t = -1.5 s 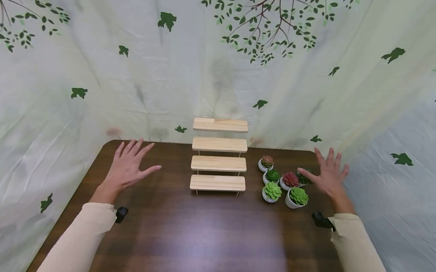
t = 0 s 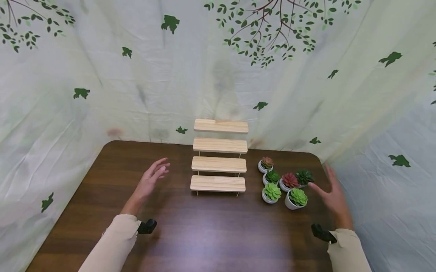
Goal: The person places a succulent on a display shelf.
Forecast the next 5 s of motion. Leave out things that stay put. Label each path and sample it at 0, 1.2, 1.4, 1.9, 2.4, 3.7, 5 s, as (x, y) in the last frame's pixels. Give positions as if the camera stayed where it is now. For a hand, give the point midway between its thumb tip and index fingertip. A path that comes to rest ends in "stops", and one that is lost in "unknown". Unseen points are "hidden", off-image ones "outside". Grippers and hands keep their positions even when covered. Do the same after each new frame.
light green succulent in wide white pot: (297, 199) (297, 199) (297, 198) (297, 198) (297, 198) (291, 183) (230, 174)
left hand: (160, 163) (181, 181) (184, 182) (186, 184) stops
right hand: (314, 174) (296, 198) (293, 198) (290, 197) (290, 197) (284, 183) (225, 174)

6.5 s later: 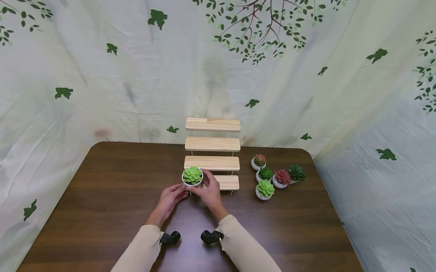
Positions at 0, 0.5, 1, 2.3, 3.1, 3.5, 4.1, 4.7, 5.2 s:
light green succulent in small ribbed white pot: (265, 190) (265, 190) (265, 190) (265, 190) (265, 190) (265, 189) (265, 189) (260, 187) (250, 180)
right hand: (187, 178) (190, 179) (216, 175) (263, 188) (259, 191) (259, 191) (259, 191) (254, 188) (244, 181)

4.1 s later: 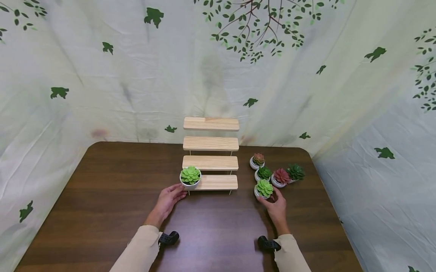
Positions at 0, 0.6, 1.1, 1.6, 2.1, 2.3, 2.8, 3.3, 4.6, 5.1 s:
light green succulent in small ribbed white pot: (264, 189) (259, 186) (248, 179) (232, 176) (217, 178) (214, 178) stops
right hand: (257, 191) (253, 188) (243, 181) (226, 178) (212, 179) (208, 180) (206, 179) (211, 180) (265, 183) (277, 185)

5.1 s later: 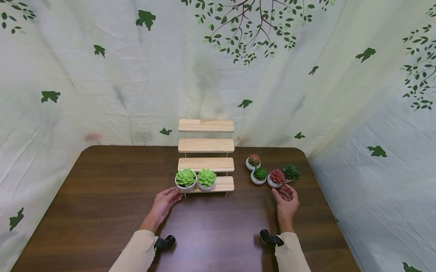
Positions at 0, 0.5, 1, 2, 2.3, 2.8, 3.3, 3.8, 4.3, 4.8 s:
red succulent in round white pot: (276, 178) (276, 178) (276, 178) (276, 187) (275, 190) (264, 186) (250, 182) (236, 179) (229, 180) (227, 180)
right hand: (273, 186) (272, 184) (267, 179) (268, 186) (267, 190) (258, 187) (242, 183) (229, 181) (223, 182) (223, 181)

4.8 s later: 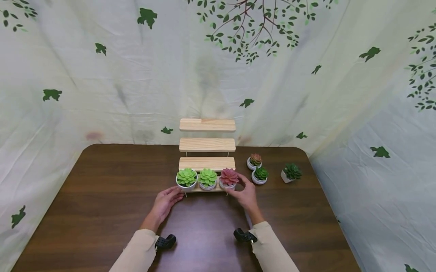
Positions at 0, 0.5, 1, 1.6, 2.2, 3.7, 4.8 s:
dark green succulent in round white pot: (260, 175) (260, 175) (260, 175) (260, 175) (260, 175) (260, 176) (227, 157)
right hand: (223, 181) (223, 181) (233, 184) (259, 186) (256, 178) (253, 176) (221, 158)

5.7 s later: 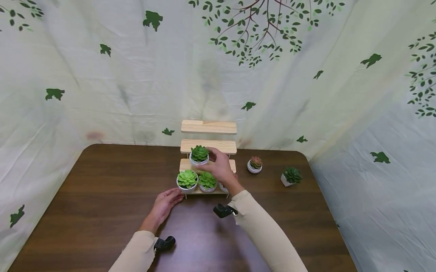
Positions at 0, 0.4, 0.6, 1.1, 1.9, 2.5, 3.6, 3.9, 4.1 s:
dark green succulent in round white pot: (199, 156) (196, 159) (195, 159) (195, 160) (191, 161) stops
right hand: (194, 157) (190, 160) (189, 160) (188, 161) (186, 162) (195, 159) (249, 156) (254, 159) (254, 162)

